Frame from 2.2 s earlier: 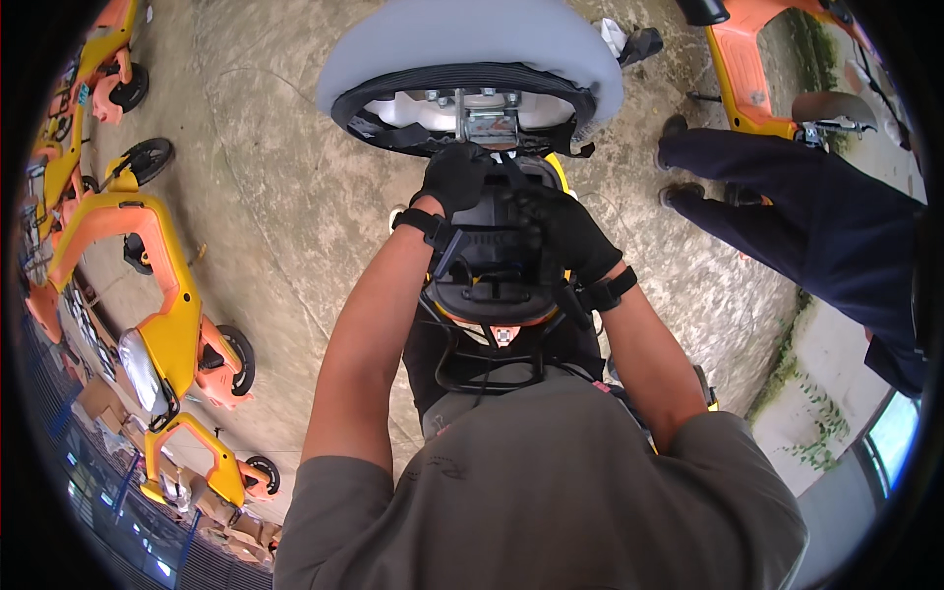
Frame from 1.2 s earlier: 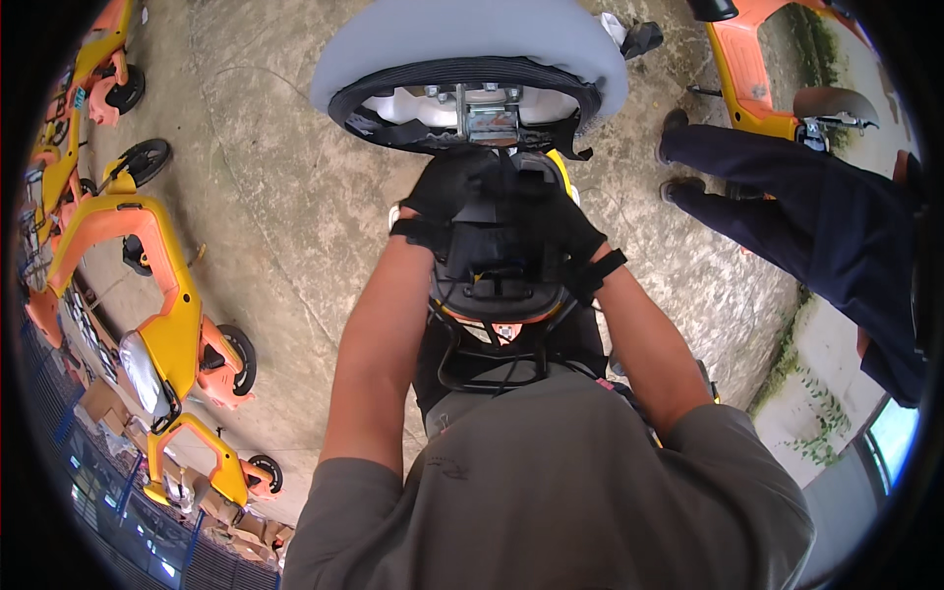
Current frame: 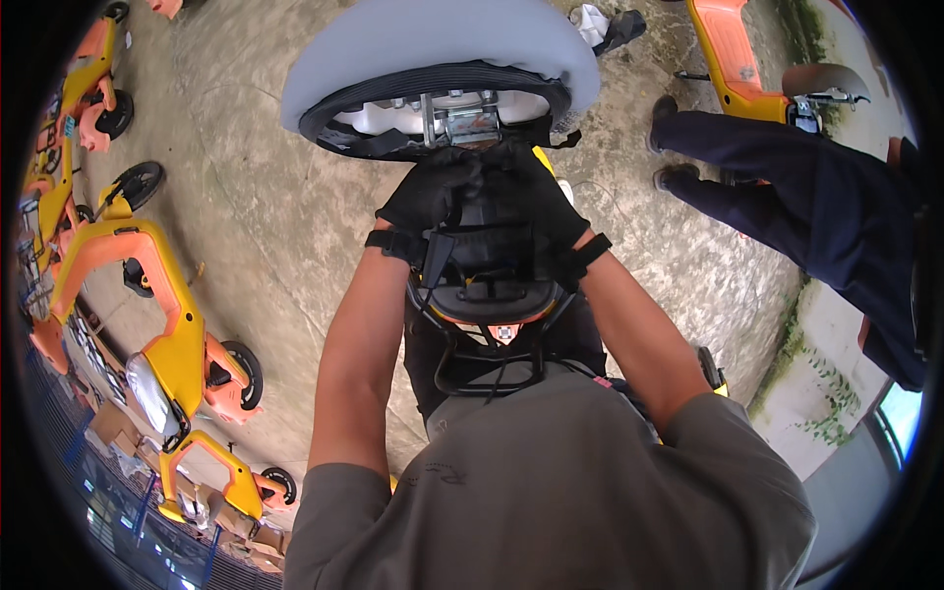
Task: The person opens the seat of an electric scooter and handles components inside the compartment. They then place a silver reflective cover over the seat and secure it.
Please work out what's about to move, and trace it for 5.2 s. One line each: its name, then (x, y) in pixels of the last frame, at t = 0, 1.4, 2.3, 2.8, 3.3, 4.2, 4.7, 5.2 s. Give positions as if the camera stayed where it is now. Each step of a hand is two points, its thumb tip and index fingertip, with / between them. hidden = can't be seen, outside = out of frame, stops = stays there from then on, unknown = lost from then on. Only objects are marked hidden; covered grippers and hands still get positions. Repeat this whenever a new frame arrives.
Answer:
left hand: (474, 166)/(480, 166) (460, 173)/(470, 159) (455, 160)/(467, 164) (474, 170)/(482, 163) (474, 172)/(477, 160) (468, 184)/(476, 163) (455, 195)/(457, 190) (451, 186)/(451, 191)
right hand: (495, 175)/(489, 158) (481, 178)/(471, 168) (479, 170)/(474, 167) (501, 161)/(484, 169) (491, 173)/(479, 166) (477, 173)/(479, 150) (477, 184)/(466, 166) (473, 181)/(463, 176)

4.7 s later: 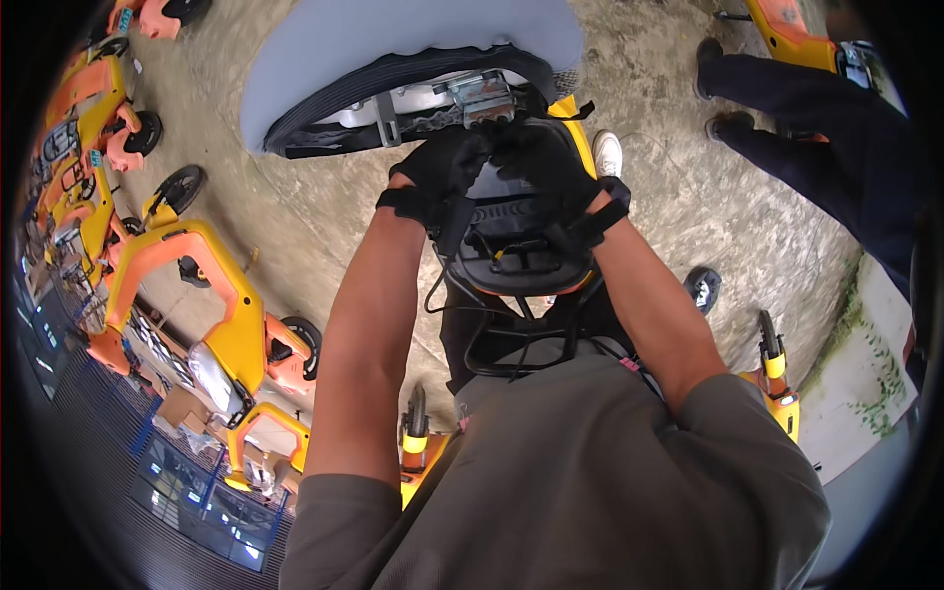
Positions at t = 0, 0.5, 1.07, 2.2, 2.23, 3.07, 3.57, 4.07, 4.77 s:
black seat cover strap: (493, 133) (479, 133) (482, 129) (486, 144) (484, 143) (472, 127) (464, 115) (463, 122) (461, 132)
left hand: (477, 165)/(478, 160) (470, 156)/(471, 161) (474, 136)/(471, 149) (452, 115)/(444, 88) (450, 115)/(442, 88) (391, 129)/(401, 109) (391, 152)/(391, 135) (430, 145)/(427, 119) (446, 132)/(453, 129)
right hand: (496, 153)/(483, 134) (489, 150)/(479, 146) (489, 156)/(484, 159) (537, 169)/(533, 157) (536, 165)/(531, 154) (542, 133)/(555, 100) (525, 119)/(535, 98) (382, 184)/(398, 172) (424, 194)/(426, 179)

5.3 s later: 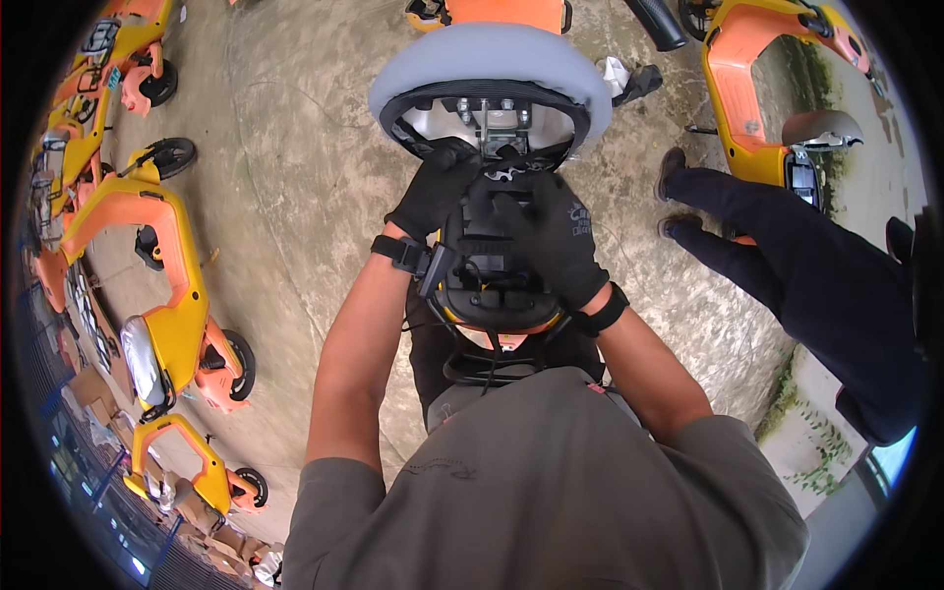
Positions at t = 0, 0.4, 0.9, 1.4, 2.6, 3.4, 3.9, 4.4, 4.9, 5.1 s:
black seat cover strap: (494, 165) (489, 164) (493, 167) (488, 150) (481, 160) (477, 157) (481, 161) (485, 164) (498, 160) (499, 134)
left hand: (477, 163)/(482, 166) (478, 159)/(479, 159) (457, 146)/(444, 114) (470, 160)/(477, 147) (467, 159)/(471, 174) (427, 156)/(425, 174) (460, 191)/(467, 208) (485, 190)/(498, 167) (477, 160)/(475, 168) (467, 164)/(459, 159)
right hand: (487, 216)/(497, 198) (479, 182)/(501, 163) (550, 198)/(533, 203) (515, 142)/(507, 122) (497, 158)/(485, 172) (565, 151)/(542, 143) (479, 203)/(471, 197) (482, 177)/(480, 179) (522, 169)/(511, 158) (538, 168)/(536, 135)

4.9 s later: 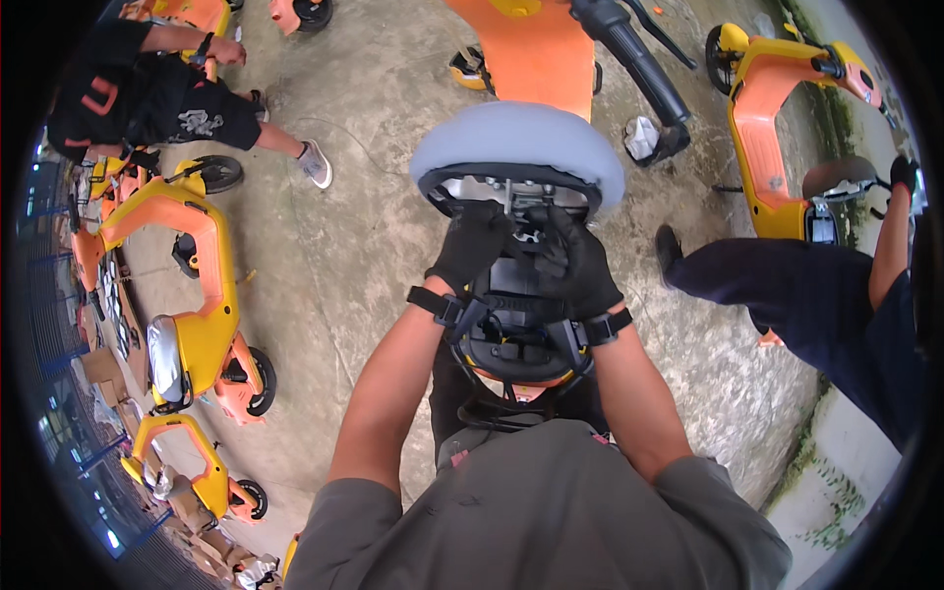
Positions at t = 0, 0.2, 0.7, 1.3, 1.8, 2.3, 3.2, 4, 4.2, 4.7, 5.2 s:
black seat cover strap: (522, 221) (524, 198) (523, 230) (528, 217) (527, 222) (518, 222) hidden (518, 226) (516, 225) (512, 222) (490, 224)
left hand: (503, 220)/(501, 228) (494, 223)/(487, 219) (514, 215)/(523, 223) (517, 245)/(532, 222) (507, 220)/(517, 215) (504, 221)/(506, 228) (492, 217)/(507, 198) (506, 218)/(516, 213) (495, 222)/(502, 225) (492, 231)/(491, 236) (478, 216)/(470, 225)
right hand: (543, 232)/(535, 221) (557, 231)/(558, 200) (545, 230)/(525, 237) (512, 250)/(504, 248) (519, 252)/(514, 251) (524, 231)/(530, 218) (533, 243)/(531, 204) (538, 239)/(528, 227) (528, 219)/(520, 203) (528, 223)/(522, 216) (500, 237)/(497, 232)

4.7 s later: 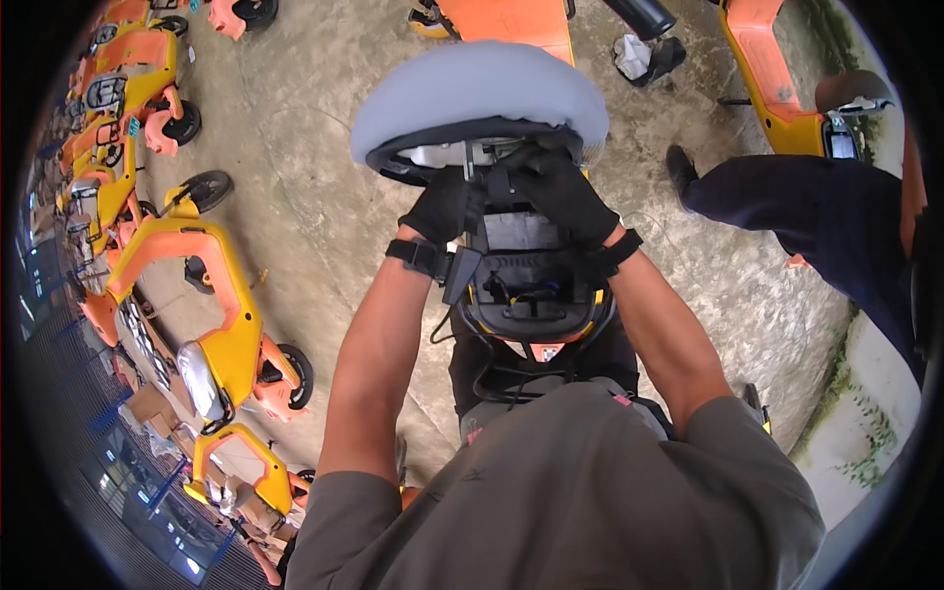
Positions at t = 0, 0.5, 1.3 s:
black seat cover strap: (499, 177) (476, 184) (483, 175)
left hand: (481, 190)/(480, 195) (461, 178)/(454, 189) (446, 194)/(440, 198)
right hand: (516, 175)/(508, 168) (489, 195)/(485, 190) (492, 187)/(479, 180)

